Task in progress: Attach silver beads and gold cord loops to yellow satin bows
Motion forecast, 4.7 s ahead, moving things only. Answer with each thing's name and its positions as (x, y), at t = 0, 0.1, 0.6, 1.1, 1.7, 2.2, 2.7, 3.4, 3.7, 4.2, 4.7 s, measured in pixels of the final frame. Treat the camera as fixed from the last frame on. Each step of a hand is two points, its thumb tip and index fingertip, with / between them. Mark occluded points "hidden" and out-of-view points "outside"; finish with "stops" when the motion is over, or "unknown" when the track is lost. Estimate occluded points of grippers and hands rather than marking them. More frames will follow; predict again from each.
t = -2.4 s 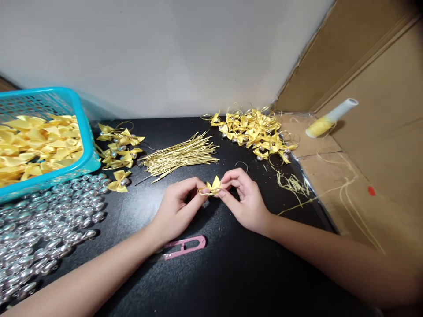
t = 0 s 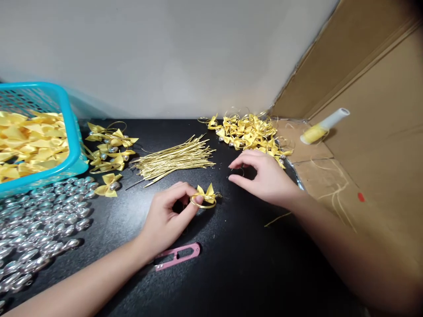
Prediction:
yellow satin bow with silver bead: (206, 195) (206, 193) (195, 182) (199, 186) (201, 188) stops
pink thread snips: (172, 258) (172, 258) (172, 258) (203, 254) (231, 165) (226, 188) stops
gold cord loop: (206, 204) (206, 204) (194, 190) (194, 198) (197, 202) stops
left hand: (202, 198)/(200, 207) (202, 198)/(199, 205) (195, 185)/(184, 187) (196, 189)/(186, 191) (198, 193)/(189, 195) (199, 195)/(192, 197) stops
right hand: (233, 176)/(233, 172) (242, 171)/(241, 167) (183, 273)/(185, 242) (229, 242)/(207, 238) (237, 175)/(225, 166) (226, 192)/(230, 189) (227, 192)/(230, 189) (227, 189)/(232, 188) (225, 189)/(231, 189) (223, 193)/(228, 190) (225, 188)/(231, 189)

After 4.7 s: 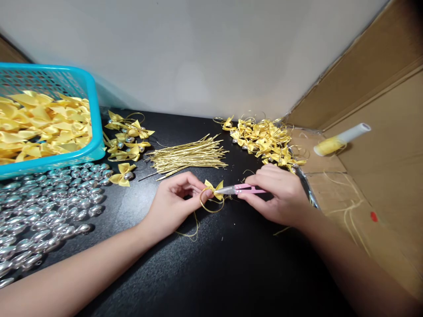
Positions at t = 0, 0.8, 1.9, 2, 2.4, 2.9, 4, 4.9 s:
yellow satin bow with silver bead: (214, 189) (218, 191) (218, 195) (219, 195) (218, 195) (215, 192) (218, 195) (219, 205)
pink thread snips: (241, 190) (255, 193) (235, 244) (237, 247) (241, 250) (253, 261) (242, 250) (250, 240)
gold cord loop: (212, 203) (214, 211) (219, 211) stops
left hand: (214, 194)/(205, 196) (215, 201)/(209, 202) (216, 203)/(212, 208) (215, 202)/(211, 208) (216, 202)/(211, 208) (215, 198)/(210, 204) (216, 201)/(210, 205) (217, 208)/(217, 212)
right hand: (241, 191)/(245, 192) (227, 202)/(241, 200) (234, 209)/(234, 223) (232, 210)/(236, 224) (224, 209)/(239, 224) (228, 210)/(248, 233) (227, 205)/(240, 225) (229, 209)/(241, 224)

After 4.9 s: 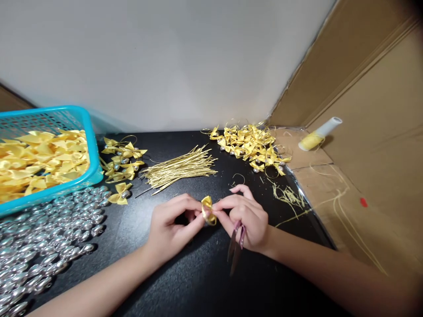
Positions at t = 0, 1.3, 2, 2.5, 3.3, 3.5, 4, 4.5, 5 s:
pink thread snips: (237, 240) (231, 208) (229, 223) (241, 192) (224, 217) (231, 200) (233, 192) (233, 191) (237, 184)
gold cord loop: (209, 217) hidden (212, 205) (210, 207) hidden hidden hidden hidden (212, 204)
left hand: (207, 214)/(207, 218) (211, 213)/(214, 212) (212, 216)/(213, 219) (211, 216)/(212, 221) (212, 216)/(212, 220) (211, 217)/(213, 221) (210, 216)/(212, 221) (207, 213)/(212, 215) (211, 212)/(213, 213)
right hand: (218, 213)/(229, 226) (217, 211)/(227, 216) (222, 217)/(228, 224) (219, 206)/(241, 204) (219, 213)/(225, 221) (216, 211)/(230, 213) (213, 212)/(232, 208) (210, 212)/(231, 206) (210, 211)/(234, 201)

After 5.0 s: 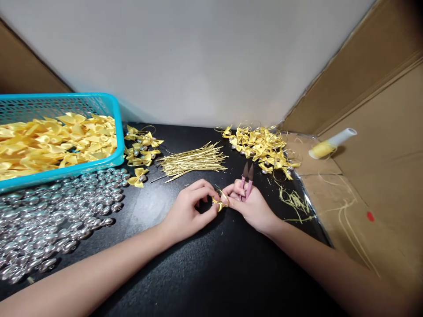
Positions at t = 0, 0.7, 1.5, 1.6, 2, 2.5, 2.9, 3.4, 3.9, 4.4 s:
pink thread snips: (247, 180) (247, 182) (250, 180) (252, 181) (259, 195) (235, 175) stops
gold cord loop: (221, 196) (219, 203) (221, 204) (223, 205) (223, 191) (223, 192) (222, 194) (226, 202) hidden hidden
right hand: (220, 202)/(242, 197) (220, 202)/(242, 198) (224, 199)/(245, 196) (224, 198)/(245, 196) (229, 196)/(251, 202) (234, 179)/(235, 178) (234, 188)/(229, 187) (229, 196)/(226, 199) (226, 196)/(225, 200) (228, 195)/(227, 197)

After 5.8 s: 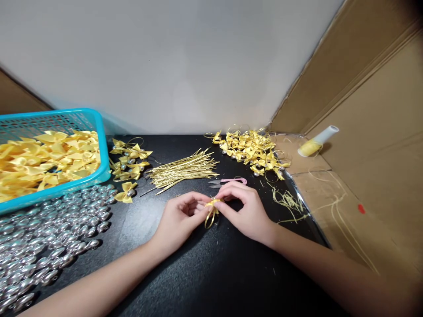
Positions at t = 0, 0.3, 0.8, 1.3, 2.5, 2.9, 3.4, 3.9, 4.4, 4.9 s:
gold cord loop: (210, 220) (221, 216) (215, 216) (216, 217) (226, 214) (224, 216) (222, 216) (221, 216) (225, 210) (216, 217)
left hand: (214, 208)/(211, 205) (212, 205)/(207, 204) (211, 206)/(209, 199) (207, 208)/(203, 204) (206, 209)/(204, 210) (206, 211)/(205, 211) (208, 215)/(208, 215) (207, 215)/(207, 215) (207, 212)/(208, 212) (206, 208)/(204, 209)
right hand: (217, 201)/(216, 203) (220, 194)/(220, 199) (219, 199)/(219, 203) (223, 193)/(222, 197) (227, 202)/(237, 210) (217, 209)/(215, 206) (219, 208)/(217, 213) (219, 210)/(219, 213) (224, 201)/(225, 206) (227, 189)/(236, 202)

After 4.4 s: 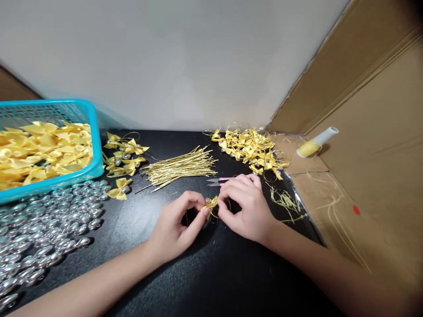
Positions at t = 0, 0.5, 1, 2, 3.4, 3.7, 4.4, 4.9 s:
yellow satin bow with silver bead: (211, 205) (211, 204) (211, 203) (206, 199) hidden (187, 277) hidden hidden
gold cord loop: (223, 209) (213, 216) (223, 200) (232, 180) hidden hidden hidden hidden
left hand: (205, 211)/(205, 211) (204, 207)/(202, 208) (202, 207)/(201, 205) (199, 200)/(197, 199) unknown
right hand: (222, 200)/(223, 205) (225, 187)/(234, 201) (228, 187)/(221, 198) (264, 164)/(266, 173) unknown

